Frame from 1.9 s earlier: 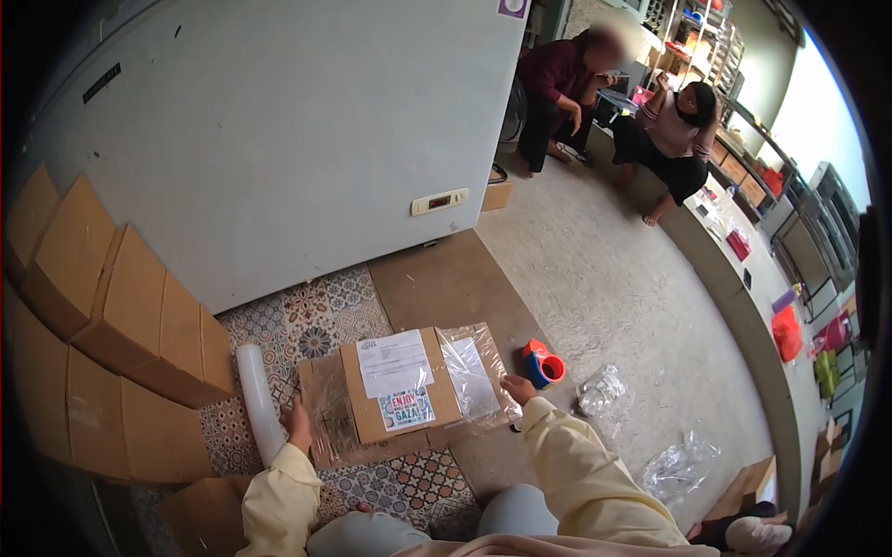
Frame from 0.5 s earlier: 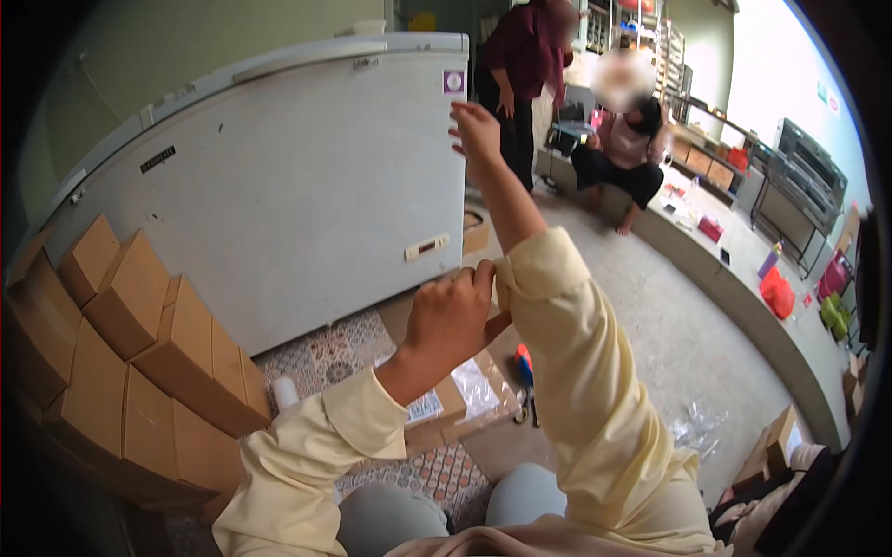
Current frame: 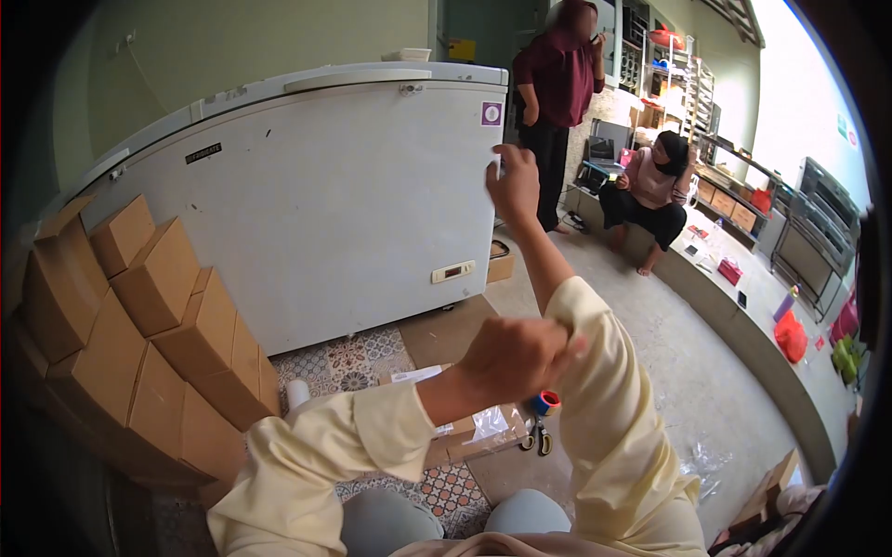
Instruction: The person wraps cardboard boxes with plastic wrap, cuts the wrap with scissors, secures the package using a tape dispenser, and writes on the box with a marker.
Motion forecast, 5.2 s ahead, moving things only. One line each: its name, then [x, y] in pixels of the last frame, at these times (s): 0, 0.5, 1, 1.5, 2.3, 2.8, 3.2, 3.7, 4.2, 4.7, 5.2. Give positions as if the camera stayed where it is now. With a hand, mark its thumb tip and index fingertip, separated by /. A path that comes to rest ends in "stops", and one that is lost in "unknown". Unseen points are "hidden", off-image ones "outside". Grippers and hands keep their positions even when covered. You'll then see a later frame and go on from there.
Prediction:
blue and orange tape dispenser: [544, 404] [544, 404] [544, 404] [544, 404] [544, 404] [537, 395] [528, 358] [430, 368] [419, 348] [432, 360] [433, 371]
plastic-wrapped cardboard box package with labels: [453, 425] [453, 425] [453, 425] [453, 425] [425, 422] [432, 442] stops
left hand: [585, 348]/[546, 357] [419, 287]/[414, 277] [305, 216]/[305, 220] [354, 350]/[353, 354] [342, 400]/[334, 410] [381, 392]/[382, 396] [373, 391]/[369, 400] [394, 356]/[412, 374] [357, 370]/[362, 375] [343, 413]/[340, 419] [348, 408]/[341, 407]
right hand: [494, 169]/[492, 156] [340, 311]/[346, 300] [327, 456]/[332, 458] [417, 429]/[417, 429] [494, 370]/[499, 377] [532, 397]/[542, 393] [527, 364]/[532, 351] [444, 363]/[424, 353] [440, 347]/[411, 338] [445, 350]/[424, 353] [444, 362]/[423, 361]

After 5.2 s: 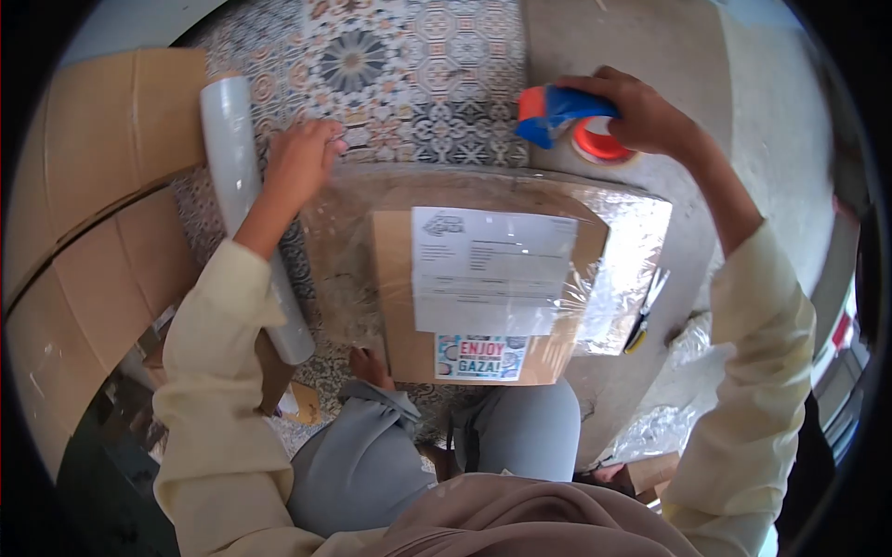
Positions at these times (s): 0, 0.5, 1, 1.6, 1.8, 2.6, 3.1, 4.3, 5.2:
blue and orange tape dispenser: [574, 123] [688, 161] [681, 201] [674, 204] [673, 212] [679, 225] [709, 278] [688, 248] [688, 248]
left hand: [321, 149]/[307, 142] [384, 172]/[387, 161] [533, 174]/[488, 178] [667, 241]/[648, 181] [651, 242]/[643, 179] [663, 198]/[654, 199] [669, 225]/[660, 213] [381, 354]/[358, 324] [334, 335]/[325, 303]
right hand: [615, 122]/[563, 84] [718, 161]/[694, 127] [707, 193]/[689, 172] [706, 210]/[689, 175] [704, 227]/[694, 189] [716, 230]/[692, 204] [732, 285]/[718, 254] [566, 346]/[600, 328] [626, 343]/[640, 318]

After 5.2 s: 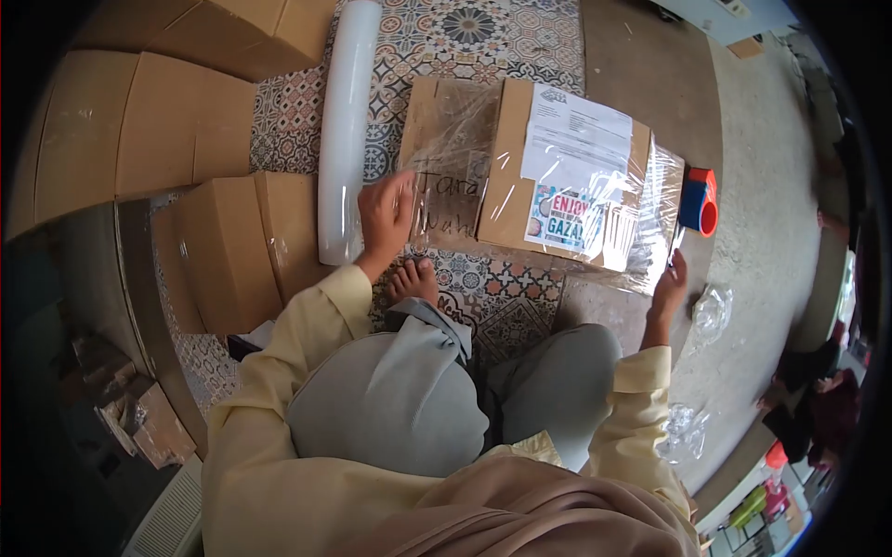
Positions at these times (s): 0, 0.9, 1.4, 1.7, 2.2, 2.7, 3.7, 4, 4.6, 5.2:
left hand: [417, 199]/[412, 174] [446, 130]/[441, 121] [445, 109]/[453, 118] [432, 107]/[431, 110] [441, 118]/[430, 102] [428, 109]/[424, 92] [433, 243]/[433, 211] [431, 230]/[425, 198] [407, 145]/[394, 118] unknown
right hand: [664, 275]/[673, 249] [671, 240]/[676, 220] [666, 238]/[670, 219] [663, 242]/[669, 222] [658, 239]/[663, 220] [654, 239]/[658, 220] [666, 244]/[670, 223] [664, 252]/[667, 233] [696, 214]/[708, 209] [694, 215]/[711, 208]

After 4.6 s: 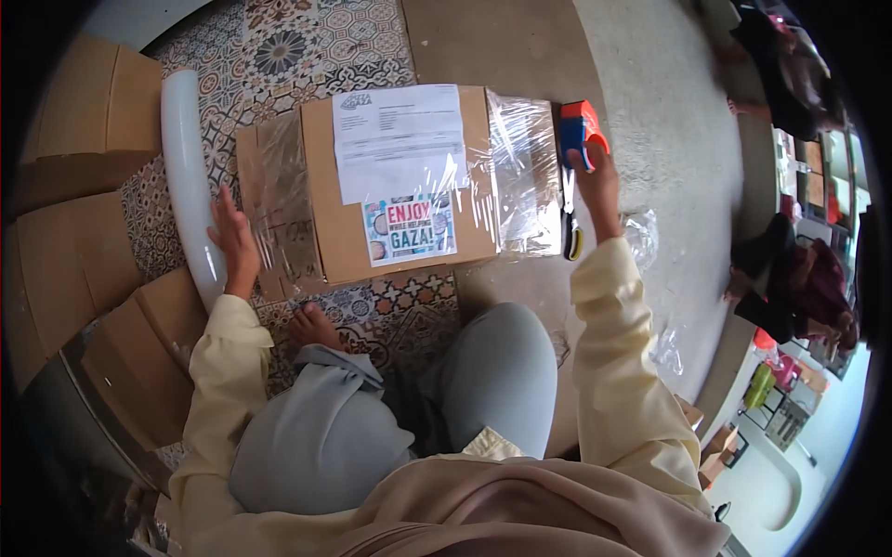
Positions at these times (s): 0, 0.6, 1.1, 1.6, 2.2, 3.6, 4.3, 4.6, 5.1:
blue and orange tape dispenser: [583, 135] [581, 134] [581, 134] [442, 188] [435, 214] [419, 123] [465, 132] [615, 143] [587, 147]
right hand: [576, 156]/[588, 145] [578, 155]/[595, 140] [572, 153]/[589, 119] [506, 236]/[455, 139] [527, 258]/[406, 199] [494, 130]/[396, 99] [515, 141]/[463, 110] [631, 152]/[615, 125] [613, 149]/[588, 133]

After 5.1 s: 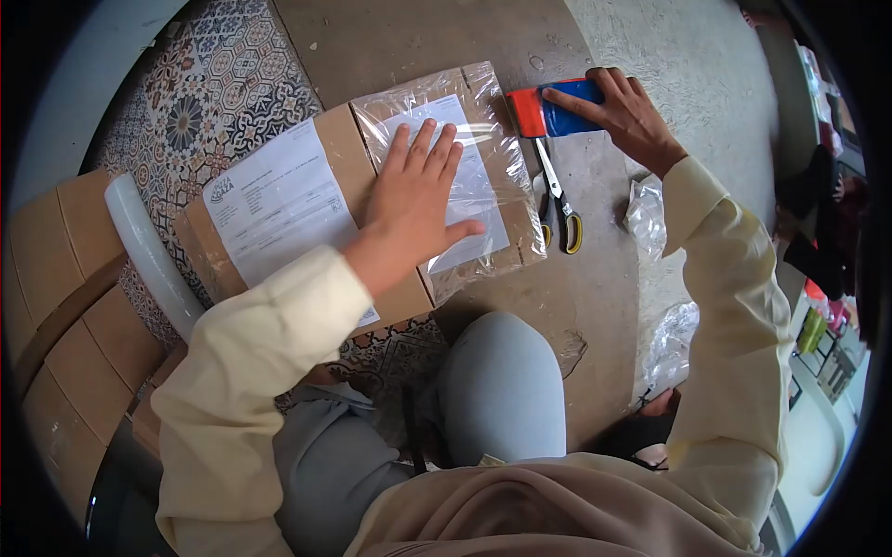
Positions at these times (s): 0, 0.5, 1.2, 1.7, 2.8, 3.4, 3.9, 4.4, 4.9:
blue and orange tape dispenser: [555, 110] [532, 97] [713, 167] [399, 401] [511, 339] [517, 303] [566, 279] [611, 252] [603, 240]
left hand: [481, 228]/[460, 145] [515, 199]/[486, 125] [528, 194]/[490, 120] [257, 369]/[308, 319] [449, 114]/[452, 92] [439, 129]/[468, 68] [455, 216]/[460, 207] [495, 126]/[463, 124] [505, 123]/[475, 118]
right hand: [598, 103]/[548, 93] [536, 119]/[512, 100] [709, 147]/[702, 117] [492, 402]/[376, 395] [542, 357]/[520, 323] [549, 330]/[528, 284] [585, 309]/[591, 257] [624, 273]/[634, 229] [616, 265]/[625, 220]

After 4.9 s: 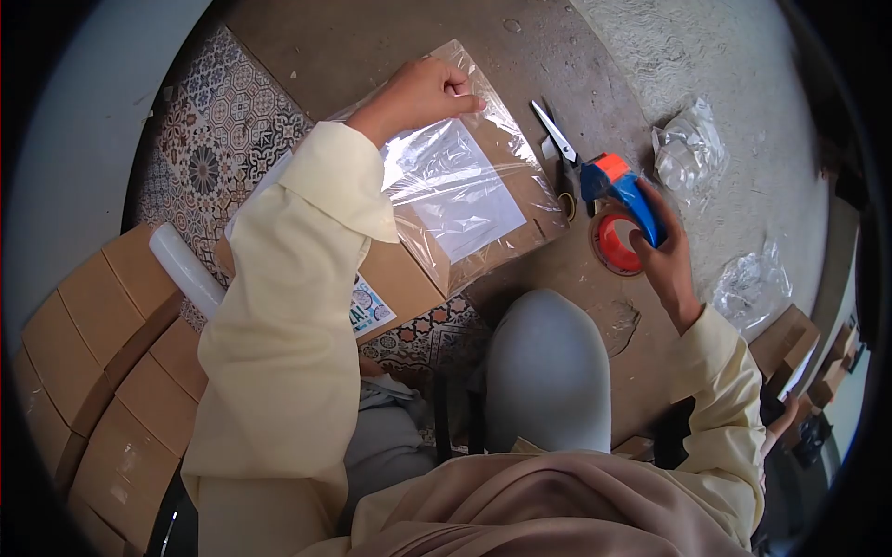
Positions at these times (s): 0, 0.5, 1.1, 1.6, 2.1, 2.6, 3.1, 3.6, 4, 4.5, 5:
blue and orange tape dispenser: [620, 209] [629, 209] [620, 210] [624, 219] [639, 246] [413, 493] [394, 443] [314, 423] [311, 405] [350, 365] [450, 291]
left hand: [481, 105]/[448, 108] [490, 107]/[476, 99] [421, 129]/[420, 94] [440, 115]/[420, 36] [503, 221]/[514, 203] [368, 454]/[391, 439] [260, 380]/[266, 367] [292, 336]/[287, 332] [295, 332]/[275, 332] [309, 356]/[291, 340] [371, 370]/[343, 325]
right hand: [639, 235]/[641, 183] [646, 234]/[651, 182] [639, 234]/[642, 183] [643, 245]/[646, 191] [653, 280]/[660, 215] [474, 502]/[400, 516] [470, 460]/[357, 470] [369, 437]/[281, 437] [363, 414]/[275, 417] [406, 366]/[317, 376] [519, 279]/[432, 297]

